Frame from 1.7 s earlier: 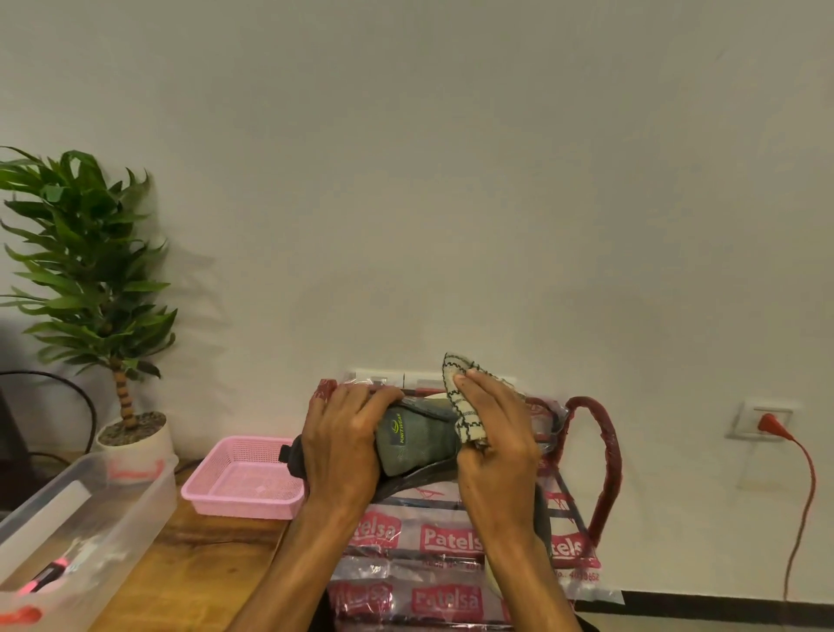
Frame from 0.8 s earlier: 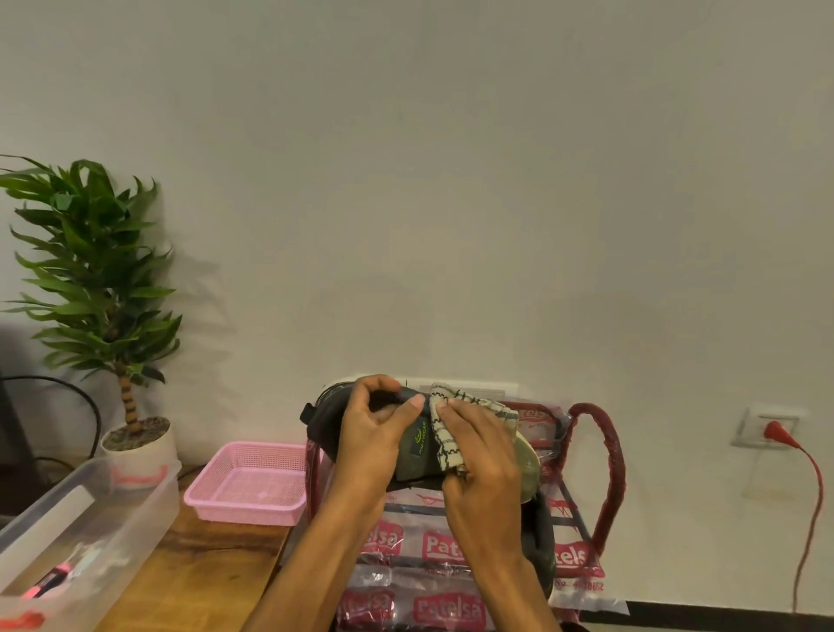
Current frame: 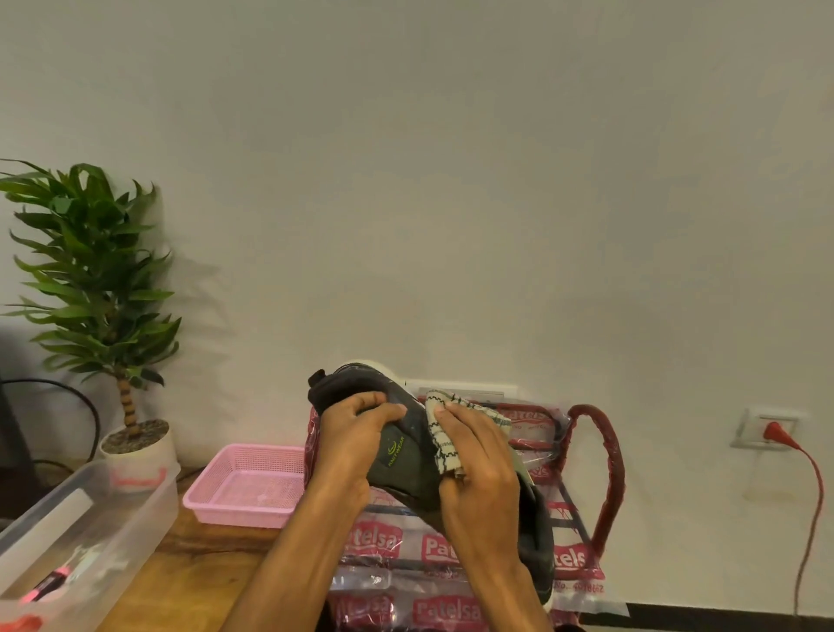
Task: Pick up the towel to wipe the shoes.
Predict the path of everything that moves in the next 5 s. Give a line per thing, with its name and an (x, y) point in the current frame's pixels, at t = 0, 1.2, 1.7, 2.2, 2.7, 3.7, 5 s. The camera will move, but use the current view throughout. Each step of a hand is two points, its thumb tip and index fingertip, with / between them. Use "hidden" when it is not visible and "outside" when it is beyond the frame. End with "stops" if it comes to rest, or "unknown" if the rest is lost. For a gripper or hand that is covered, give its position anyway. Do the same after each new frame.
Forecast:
grey sneaker with white sole: (420, 456) (413, 485) (405, 441) (413, 451) (418, 452) (419, 454) (436, 430)
white checked towel: (448, 427) (453, 437) (464, 418) (459, 415) (493, 412) (501, 428) (505, 444)
left hand: (407, 409)/(402, 402) (426, 420)/(419, 399) (395, 453)/(412, 420) (407, 419)/(427, 400) (417, 455)/(433, 426) (386, 457)/(399, 443) (434, 455)/(406, 387)
right hand: (459, 478)/(441, 410) (465, 480)/(445, 415) (471, 456)/(463, 396) (441, 443)/(445, 414) (486, 446)/(482, 397) (502, 448)/(480, 406) (488, 461)/(497, 420)

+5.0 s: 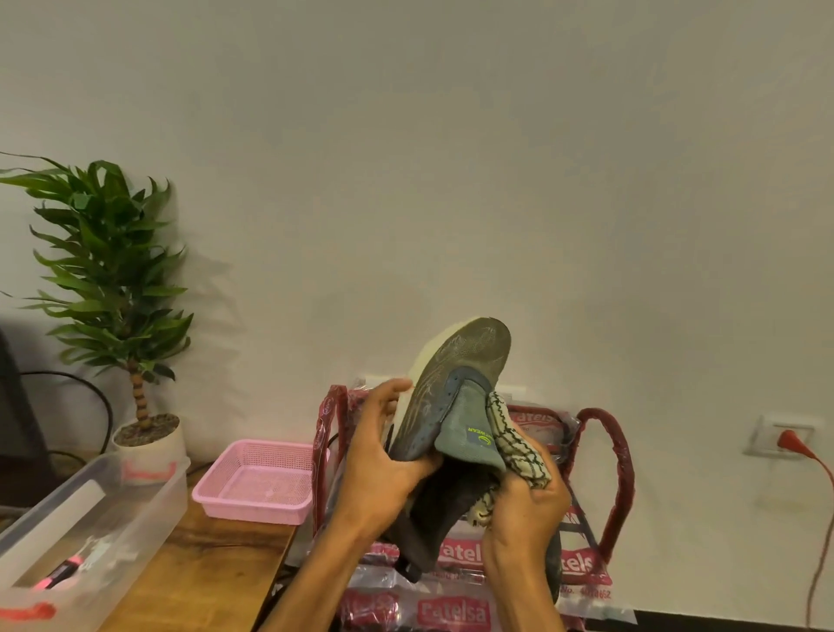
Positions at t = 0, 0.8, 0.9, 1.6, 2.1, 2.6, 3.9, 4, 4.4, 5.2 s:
grey sneaker with white sole: (446, 430) (452, 430) (449, 420) (457, 427) (467, 423) (466, 443) (428, 432) (431, 445) (427, 441) (416, 402)
white checked towel: (515, 446) (485, 416) (475, 420) (495, 401) (502, 392) (507, 383) (461, 425) (464, 422) (459, 427) (503, 400)
left hand: (443, 455)/(416, 386) (452, 445)/(437, 367) (453, 442)/(441, 371) (427, 456)/(415, 371) (469, 469)/(440, 363) (461, 434)/(460, 379) (434, 432)/(400, 375) (438, 441)/(417, 386) (426, 420)/(396, 376) (420, 400)/(419, 388)
right hand: (497, 461)/(507, 421) (478, 444)/(470, 399) (448, 454)/(446, 415) (479, 425)/(473, 395) (501, 433)/(490, 373) (496, 408)/(502, 359) (468, 452)/(442, 416) (469, 458)/(447, 423) (454, 466)/(437, 453) (478, 447)/(483, 399)

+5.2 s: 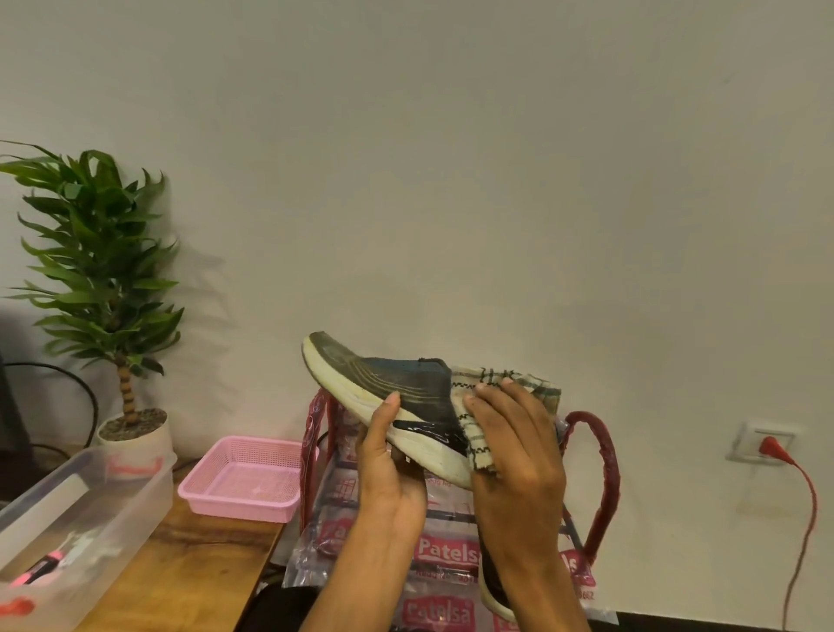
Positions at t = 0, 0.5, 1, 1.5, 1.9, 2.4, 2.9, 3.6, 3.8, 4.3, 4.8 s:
grey sneaker with white sole: (407, 401) (397, 393) (385, 407) (374, 409) (367, 419) (375, 419) (376, 416) (389, 404) (385, 407) (379, 414) (382, 399)
white checked towel: (493, 401) (475, 396) (496, 396) (458, 418) (487, 415) (461, 419) (458, 419) (510, 418) (517, 420) (484, 413) (474, 416)
left hand: (411, 399)/(410, 387) (433, 406)/(427, 405) (424, 424)/(401, 409) (416, 419)/(414, 413) (414, 421)/(392, 419) (406, 418)/(411, 425) (402, 410)/(413, 417) (376, 410)/(397, 408) (375, 408)/(391, 410) (378, 412)/(399, 407) (404, 403)/(418, 403)
right hand: (467, 447)/(474, 400) (448, 445)/(435, 396) (472, 445)/(472, 392) (435, 449)/(422, 428) (462, 455)/(459, 418) (441, 452)/(430, 426) (426, 441)/(423, 428) (509, 444)/(504, 394) (513, 450)/(512, 396) (472, 448)/(460, 412) (460, 453)/(447, 418)

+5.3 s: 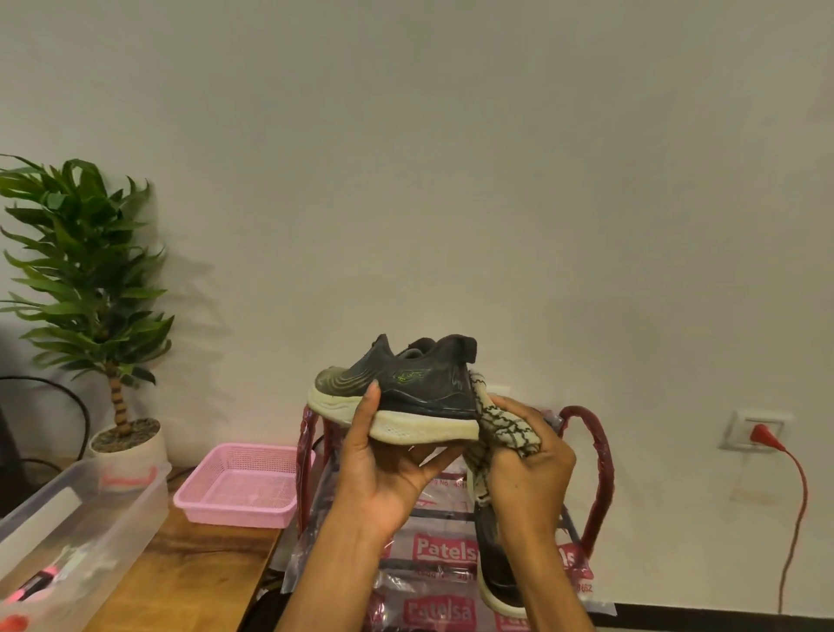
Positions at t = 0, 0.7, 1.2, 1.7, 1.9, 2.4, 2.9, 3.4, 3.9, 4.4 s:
grey sneaker with white sole: (404, 391) (432, 394) (446, 401) (451, 405) (457, 405) (456, 414) (439, 413) (421, 394) (423, 420) (422, 426)
white checked towel: (502, 424) (499, 433) (510, 445) (516, 443) (522, 441) (524, 432) (498, 425) (464, 414) (459, 411) (471, 403)
left hand: (393, 388)/(420, 381) (402, 392)/(431, 412) (455, 428)/(410, 366) (480, 446)/(428, 370) (493, 446)/(435, 371) (476, 490)/(443, 386) (474, 464)/(446, 375) (467, 432)/(441, 371) (469, 447)/(452, 391) (476, 457)/(458, 381)
right hand: (492, 441)/(490, 397) (486, 470)/(487, 407) (492, 470)/(501, 419) (501, 459)/(511, 412) (507, 459)/(517, 411) (516, 451)/(513, 403) (502, 469)/(490, 405) (442, 471)/(440, 421) (444, 455)/(437, 417) (457, 439)/(446, 411)

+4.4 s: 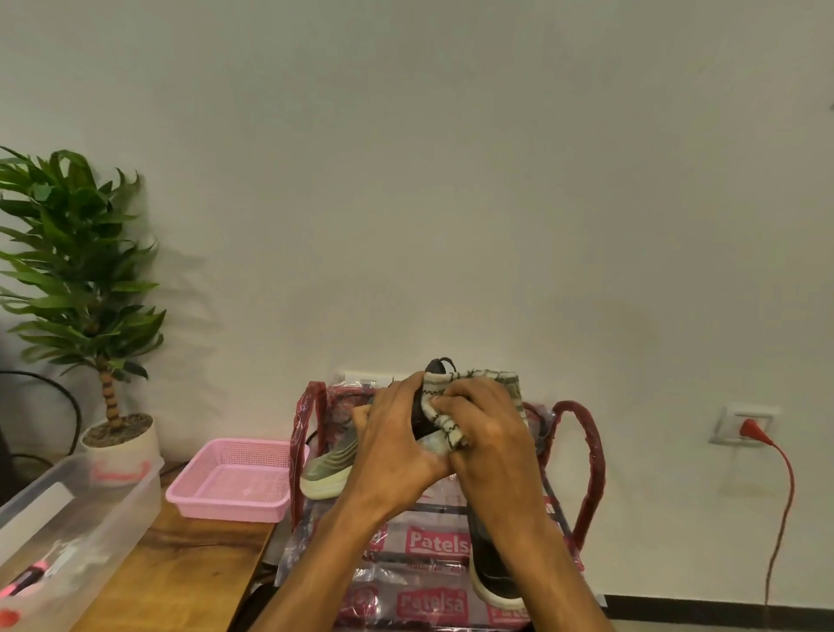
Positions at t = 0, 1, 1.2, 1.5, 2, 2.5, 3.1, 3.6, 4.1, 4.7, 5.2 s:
grey sneaker with white sole: (413, 420) (410, 418) (406, 413) (409, 411) (407, 405) (420, 405) (424, 416) (430, 417) (428, 455) (422, 468) (418, 423)
white checked towel: (463, 397) (469, 405) (453, 413) (457, 412) (454, 421) (475, 408) (454, 398) (473, 413) (471, 423) (460, 428) (445, 407)
left hand: (467, 451)/(449, 375) (441, 470)/(422, 382) (447, 464)/(422, 382) (448, 452)/(426, 381) (448, 446)/(417, 376) (438, 464)/(414, 374) (460, 472)/(431, 382) (474, 476)/(426, 388) (441, 417)/(424, 415) (427, 458)/(436, 411) (435, 432)/(418, 371)
right hand: (448, 433)/(437, 405) (462, 436)/(455, 404) (442, 449)/(430, 409) (433, 446)/(431, 409) (446, 450)/(428, 429) (473, 429)/(453, 386) (468, 434)/(443, 375) (476, 446)/(461, 386) (474, 462)/(461, 399) (476, 464)/(455, 406) (441, 442)/(433, 405)

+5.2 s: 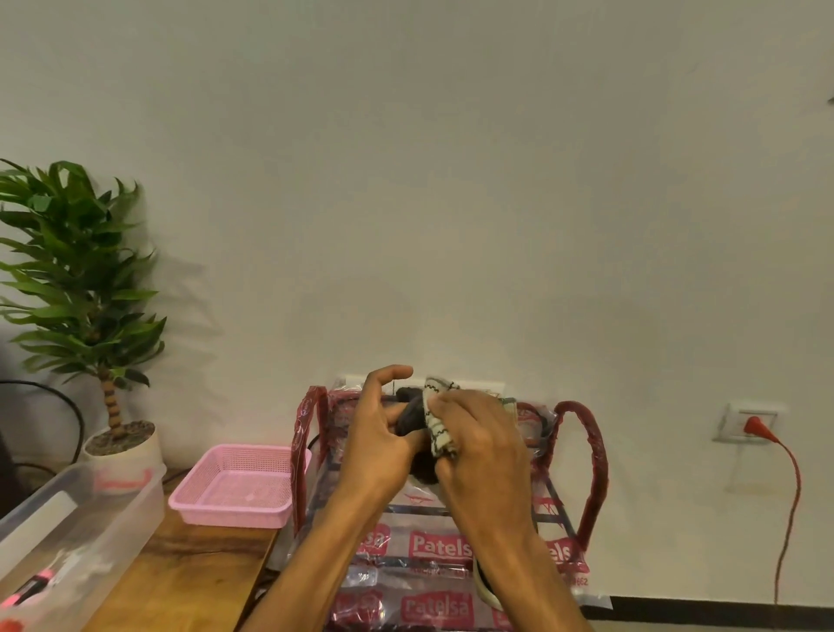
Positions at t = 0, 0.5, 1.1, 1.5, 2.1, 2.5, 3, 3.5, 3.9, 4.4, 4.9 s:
grey sneaker with white sole: (417, 427) (423, 437) (417, 468) (420, 436) (417, 411) (417, 410) (407, 406) (399, 418) (396, 443) (384, 496) (386, 514)
white checked towel: (443, 410) (466, 420) (461, 436) (462, 435) (464, 418) (456, 420) (470, 422) (445, 434) (430, 444) (413, 493) (413, 505)
left hand: (434, 436)/(416, 375) (437, 420)/(406, 396) (432, 426)/(430, 421) (430, 453)/(427, 390) (441, 456)/(450, 382) (431, 449)/(429, 380) (421, 440)/(413, 382) (405, 448)/(404, 399) (400, 467)/(396, 412) (386, 519)/(379, 474) (401, 484)/(369, 471)
right hand: (440, 446)/(431, 409) (465, 461)/(459, 405) (469, 474)/(459, 413) (466, 471)/(454, 417) (463, 446)/(453, 400) (454, 453)/(445, 409) (462, 456)/(458, 426) (445, 474)/(430, 437) (440, 482)/(421, 434) (423, 516)/(402, 478) (423, 524)/(400, 502)

